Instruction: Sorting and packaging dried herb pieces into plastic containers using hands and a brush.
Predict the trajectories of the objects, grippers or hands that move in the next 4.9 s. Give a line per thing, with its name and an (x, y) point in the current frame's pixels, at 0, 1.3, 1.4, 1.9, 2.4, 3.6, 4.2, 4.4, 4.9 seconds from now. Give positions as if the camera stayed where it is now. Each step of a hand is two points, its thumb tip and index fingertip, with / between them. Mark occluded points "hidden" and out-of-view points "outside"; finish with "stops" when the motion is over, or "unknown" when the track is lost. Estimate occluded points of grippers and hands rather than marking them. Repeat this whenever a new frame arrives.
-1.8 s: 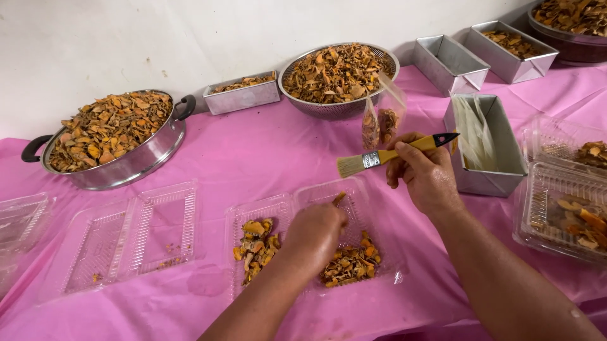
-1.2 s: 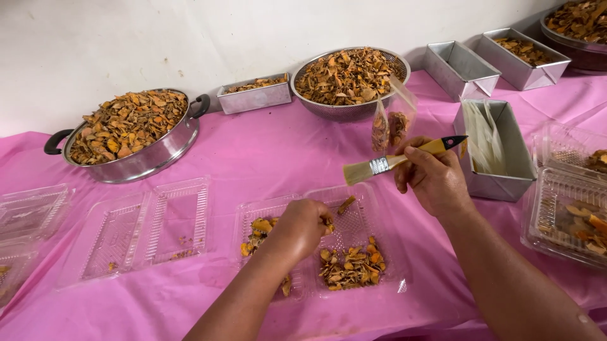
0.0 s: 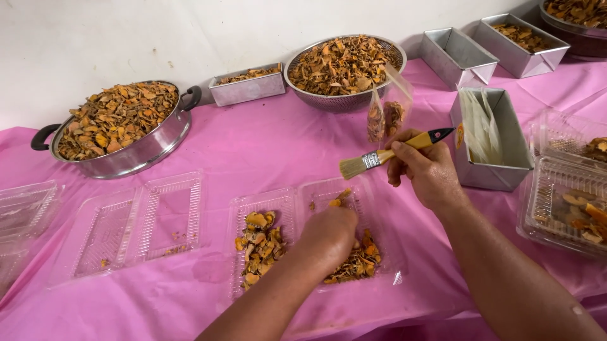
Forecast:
yellow-handled paintbrush: (396, 152) (403, 144) (403, 145) (404, 144) (381, 173) (381, 177) (398, 150) stops
bright orange dried herb slice: (372, 249) (372, 249) (372, 249) (372, 249) (372, 249) (325, 215) (342, 210) hidden hidden
left hand: (351, 241)/(352, 239) (359, 240)/(362, 239) (351, 250)/(362, 256) (356, 250)/(359, 242) (322, 200)/(321, 190) (325, 207)/(325, 202) (335, 212)/(336, 207) (341, 217)/(344, 222) (346, 247)/(352, 250)
right hand: (393, 144)/(385, 144) (401, 136)/(393, 135) (402, 138)/(395, 139) (402, 137)/(394, 136) (383, 167)/(374, 165) (388, 170)/(379, 168) (400, 145)/(391, 142) stops

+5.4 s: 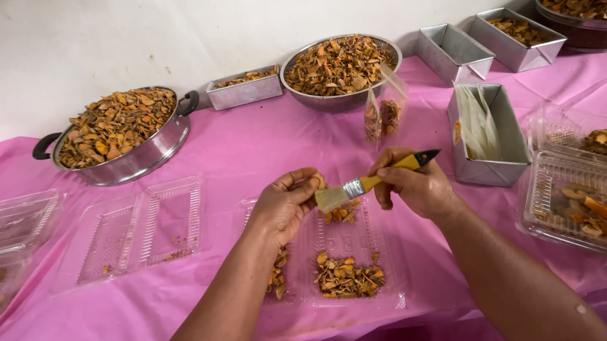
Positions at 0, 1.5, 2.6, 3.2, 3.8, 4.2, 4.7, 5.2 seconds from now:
yellow-handled paintbrush: (377, 178) (389, 161) (388, 158) (390, 156) (374, 189) (393, 152) stops
pale tan dried herb slice: (320, 181) (329, 219) hidden hidden hidden hidden hidden hidden
left hand: (318, 183)/(315, 170) (327, 212)/(327, 208) (320, 263)/(328, 262) (310, 275)/(321, 271) (312, 205)/(312, 205) (323, 214)/(326, 208) (327, 271)/(333, 284) (334, 227)/(338, 220)
right hand: (384, 172)/(374, 173) (394, 157)/(385, 153) (391, 155)/(384, 154) (393, 152)/(386, 154) (377, 184)/(370, 180) (392, 147)/(386, 143) (391, 153)/(385, 154) (397, 154)/(385, 150)

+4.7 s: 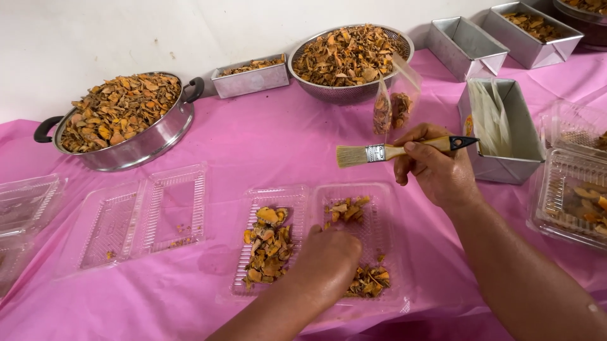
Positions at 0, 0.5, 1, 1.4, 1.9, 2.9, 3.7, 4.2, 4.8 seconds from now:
left hand: (335, 264)/(341, 277) (344, 220)/(347, 213) (344, 199)/(346, 189) (349, 277)/(357, 291) (355, 252)/(368, 258) (326, 210)/(331, 202) (336, 195)/(334, 173) (343, 191)/(337, 183) (337, 194)/(337, 190)

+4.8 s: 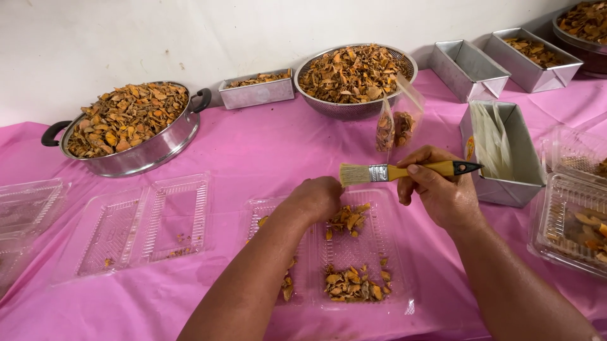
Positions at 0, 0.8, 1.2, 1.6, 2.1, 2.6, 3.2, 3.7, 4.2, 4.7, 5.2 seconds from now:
yellow-handled paintbrush: (409, 171) (408, 171) (409, 171) (410, 171) (397, 183) (396, 167) (381, 187) (390, 179) (382, 180) (395, 165) (394, 170)
open clear plastic clamshell container with dried herb pieces: (321, 250) (321, 250) (321, 250) (321, 250) (320, 259) (322, 264) stops
left hand: (340, 208)/(340, 203) (341, 214)/(344, 208) (334, 212)/(339, 208) (344, 201)/(341, 202) (335, 201)/(337, 195) (335, 203)/(335, 197) (335, 202)/(336, 196) (332, 202)/(333, 196) (331, 187)/(329, 182) (333, 189)/(334, 185) (335, 176)/(337, 173)
right hand: (408, 167)/(400, 162) (409, 167)/(401, 163) (409, 167)/(400, 162) (409, 167)/(401, 162) (394, 181)/(388, 180) (397, 170)/(389, 166) (381, 183)/(378, 178) (384, 179)/(380, 176) (381, 178)/(374, 173) (390, 166)/(386, 160) (389, 168)/(384, 165)

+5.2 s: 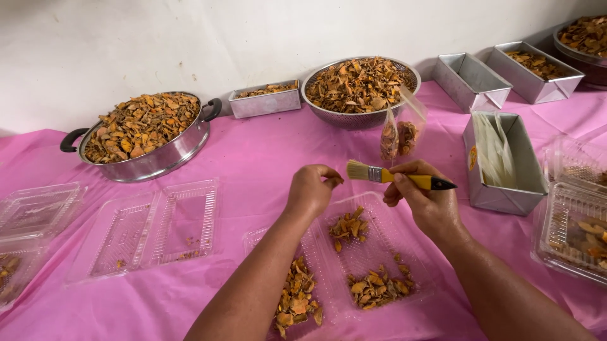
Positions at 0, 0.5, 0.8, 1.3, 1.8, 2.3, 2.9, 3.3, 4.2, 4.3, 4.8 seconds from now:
yellow-handled paintbrush: (398, 177) (392, 177) (391, 178) (392, 177) (392, 180) (392, 181) (394, 180) (397, 180) (399, 180) (408, 174) (370, 200)
small yellow-orange dried herb piece: hidden hidden hidden hidden hidden hidden hidden (371, 286) (335, 216) (343, 217) hidden
left hand: (341, 183)/(343, 180) (345, 224)/(354, 227) (374, 284)/(383, 290) (357, 294)/(365, 304) (354, 304)/(365, 315) (346, 299)/(370, 311) (361, 305)/(366, 306) (367, 290)/(370, 290) (332, 223)/(332, 211) (341, 225)/(341, 213) (349, 227)/(358, 227)
right hand: (393, 175)/(388, 172) (386, 179)/(383, 171) (387, 181)/(383, 175) (388, 181)/(384, 175) (388, 183)/(384, 178) (389, 183)/(384, 178) (390, 183)/(385, 178) (393, 180)/(387, 176) (398, 180)/(389, 178) (403, 172)/(395, 168) (369, 209)/(361, 205)

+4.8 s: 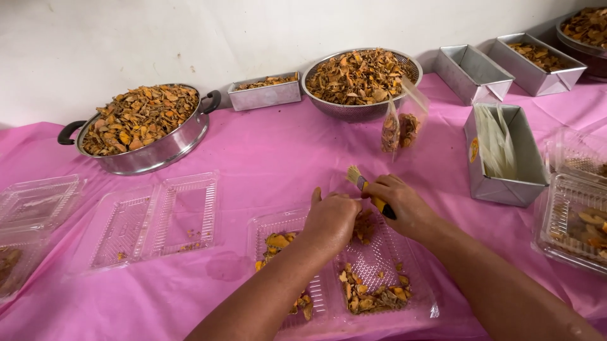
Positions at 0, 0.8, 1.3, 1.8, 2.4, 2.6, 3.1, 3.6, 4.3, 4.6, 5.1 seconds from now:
yellow-handled paintbrush: (372, 193) (378, 184) (378, 184) (389, 170) (395, 168) (407, 172) (401, 182) (394, 203) (419, 163) (402, 171) (392, 175)
open clear plastic clamshell container with dried herb pieces: (333, 262) (331, 246) stops
small pale dried herb piece: hidden hidden hidden hidden (356, 257) (344, 229) (345, 230) (339, 221) (349, 196) hidden hidden
left hand: (350, 220)/(359, 220) (327, 271)/(337, 280) (342, 279)/(346, 287) (327, 271)/(338, 286) (355, 255)/(362, 254) (346, 232)/(349, 225) (342, 229)/(345, 225) (336, 221)/(336, 213) (354, 206)/(355, 198) (353, 217)/(358, 220) (362, 286)/(375, 295)
right hand: (371, 202)/(362, 198) (386, 201)/(370, 187) (386, 198)/(371, 185) (384, 176)/(379, 170) (386, 174)/(384, 165) (405, 165)/(396, 164) (406, 174)/(395, 185) (397, 182)/(392, 196) (418, 153)/(413, 155) (401, 167)/(397, 171) (389, 170)/(385, 175)

